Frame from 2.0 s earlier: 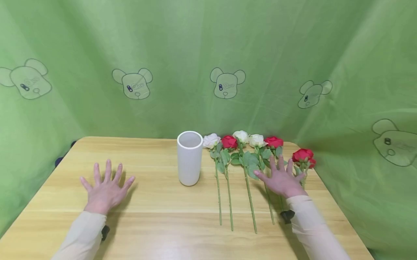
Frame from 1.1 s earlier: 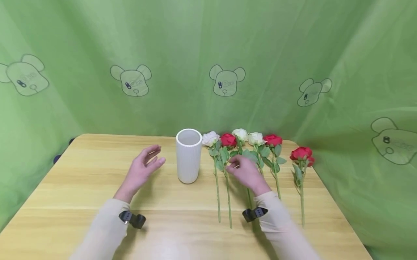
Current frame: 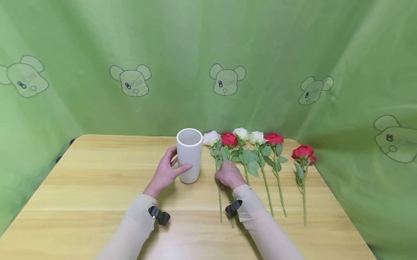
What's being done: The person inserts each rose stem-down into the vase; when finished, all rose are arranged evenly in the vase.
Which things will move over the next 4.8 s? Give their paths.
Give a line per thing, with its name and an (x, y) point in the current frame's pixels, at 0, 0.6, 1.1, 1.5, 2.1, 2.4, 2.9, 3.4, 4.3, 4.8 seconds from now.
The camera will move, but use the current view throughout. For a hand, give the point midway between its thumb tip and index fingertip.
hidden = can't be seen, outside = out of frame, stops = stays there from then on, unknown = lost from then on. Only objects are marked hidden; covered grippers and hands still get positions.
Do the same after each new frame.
pale pink rose: (217, 165) (215, 160) (221, 150) (227, 135) (231, 123) (235, 117) (241, 108) (248, 96) (253, 89) (265, 85)
right hand: (229, 177) (228, 171) (233, 163) (235, 152) (236, 145) (237, 142) (240, 134) (243, 124) (243, 116) (251, 109)

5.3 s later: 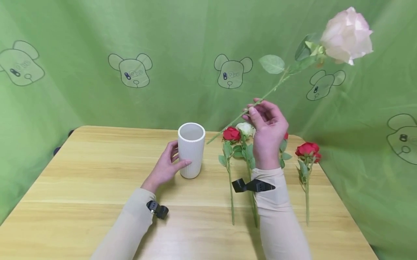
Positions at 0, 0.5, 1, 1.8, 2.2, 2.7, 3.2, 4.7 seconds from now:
pale pink rose: (281, 82) (285, 83) (279, 82) (236, 86) (224, 94) (219, 104) (216, 106) (210, 125)
right hand: (261, 105) (263, 103) (255, 104) (226, 112) (218, 120) (213, 124) (212, 128) (244, 147)

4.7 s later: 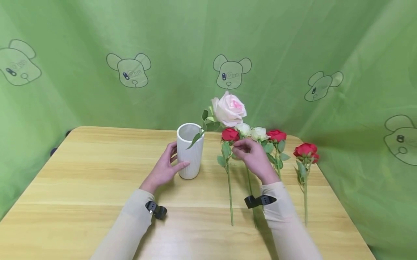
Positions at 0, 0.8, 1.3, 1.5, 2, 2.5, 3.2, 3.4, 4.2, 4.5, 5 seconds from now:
red rose: (227, 166) (227, 166) (227, 166) (227, 166) (226, 166) (227, 164) (232, 149) (235, 141) (246, 113) (248, 109) (252, 99)
right hand: (243, 148) (240, 169) (237, 176) (238, 176) (238, 176) (240, 170) (242, 159) (244, 153) (247, 137) (247, 132) (247, 125)

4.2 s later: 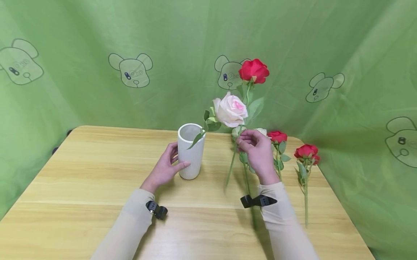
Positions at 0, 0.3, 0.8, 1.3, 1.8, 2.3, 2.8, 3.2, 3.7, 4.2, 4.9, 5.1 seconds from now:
red rose: (247, 113) (249, 110) (253, 100) (262, 95) (272, 90) (284, 87) (295, 87) (290, 87) (268, 84) (255, 83) (238, 81) (235, 80)
right hand: (248, 138) (248, 132) (248, 126) (253, 120) (258, 115) (265, 109) (271, 105) (265, 107) (251, 110) (241, 118) (232, 118) (231, 118)

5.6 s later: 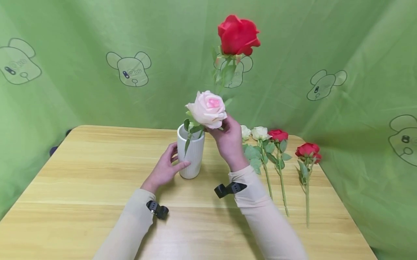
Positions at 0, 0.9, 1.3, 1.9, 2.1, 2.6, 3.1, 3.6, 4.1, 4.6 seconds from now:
red rose: (222, 87) (214, 96) (220, 96) (216, 98) stops
cream white rose: (247, 156) (247, 156) (247, 156) (247, 156) (247, 156) (247, 156) (247, 156) (247, 156) (248, 171) (248, 172)
right hand: (218, 119) (217, 123) (218, 126) (241, 131) (249, 136) (258, 152) (259, 166) (258, 178) stops

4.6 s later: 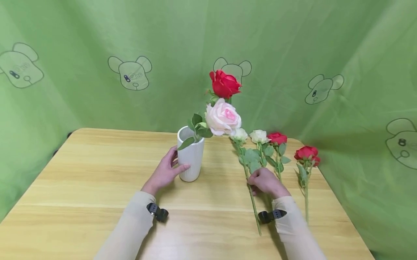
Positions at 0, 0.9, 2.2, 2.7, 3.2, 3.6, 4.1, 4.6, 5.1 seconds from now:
cream white rose: (246, 171) (251, 156) (258, 123) (262, 112) (259, 108) (264, 100) (266, 96) (274, 93) (282, 93)
right hand: (259, 182) (261, 169) (259, 153) (259, 147) (255, 144) (256, 138) (254, 133) (258, 128) (262, 125)

